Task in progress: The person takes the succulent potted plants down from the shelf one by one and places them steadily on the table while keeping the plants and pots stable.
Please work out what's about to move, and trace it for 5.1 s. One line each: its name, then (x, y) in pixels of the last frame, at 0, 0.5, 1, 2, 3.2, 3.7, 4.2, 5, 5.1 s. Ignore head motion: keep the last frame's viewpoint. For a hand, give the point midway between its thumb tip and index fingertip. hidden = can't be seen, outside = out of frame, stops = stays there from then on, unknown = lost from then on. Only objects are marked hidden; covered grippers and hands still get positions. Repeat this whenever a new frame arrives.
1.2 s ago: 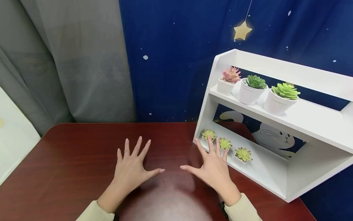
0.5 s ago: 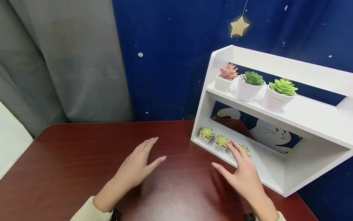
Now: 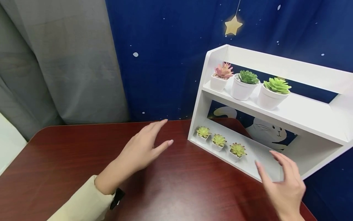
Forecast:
pink succulent in square white pot: (221, 77) (221, 77) (221, 77) (221, 77) (213, 77) (196, 83) (171, 102) (160, 126) (157, 128)
left hand: (167, 131) (185, 113) (197, 97) (214, 77) (210, 78) (194, 84) (171, 105) (160, 129) (157, 131)
right hand: (263, 156) (316, 163) (307, 159) (298, 165) stops

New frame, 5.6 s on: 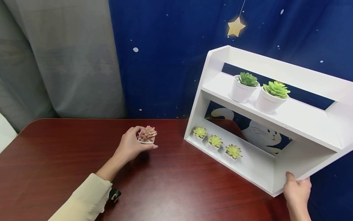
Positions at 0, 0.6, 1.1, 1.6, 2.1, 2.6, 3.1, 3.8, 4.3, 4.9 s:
pink succulent in square white pot: (147, 136) (143, 140) (141, 140) (140, 138) stops
left hand: (147, 140) (142, 143) (139, 144) (138, 143) (138, 143) (140, 135) (155, 118) (206, 100) (219, 91) (240, 82)

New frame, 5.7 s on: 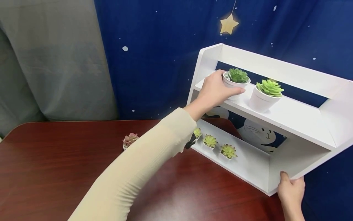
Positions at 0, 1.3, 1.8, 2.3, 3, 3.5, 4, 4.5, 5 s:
dark green succulent in round white pot: (236, 82) (189, 110) (173, 118) (167, 127) (162, 133) (158, 138) (157, 140) stops
left hand: (232, 81) (186, 108) (171, 118) (167, 126) (161, 132) (156, 138) (154, 140) stops

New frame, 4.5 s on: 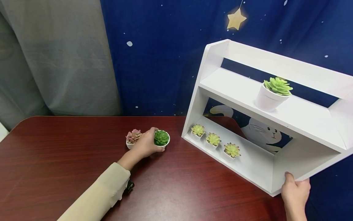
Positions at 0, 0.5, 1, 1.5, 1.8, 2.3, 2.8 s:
left hand: (157, 139) (156, 137) (158, 133) (167, 122) (181, 116) (212, 112) (237, 102)

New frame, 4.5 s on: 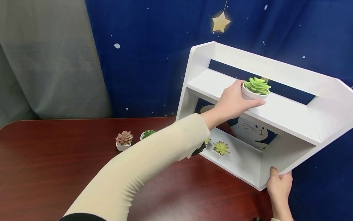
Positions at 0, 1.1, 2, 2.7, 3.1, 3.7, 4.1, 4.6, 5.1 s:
light green succulent in round white pot: (255, 91) (214, 117) (183, 138) (159, 140) (145, 141) (122, 139) (111, 137) (99, 137) (99, 140)
left hand: (253, 93) (213, 119) (181, 141) (158, 141) (143, 141) (121, 139) (109, 137) (96, 137) (96, 140)

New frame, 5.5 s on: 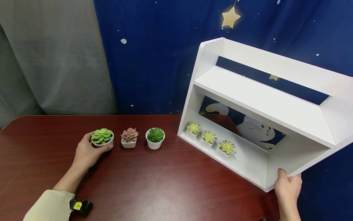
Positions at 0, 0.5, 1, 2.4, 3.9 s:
left hand: (99, 139) (99, 139) (98, 128) (172, 142) (187, 131)

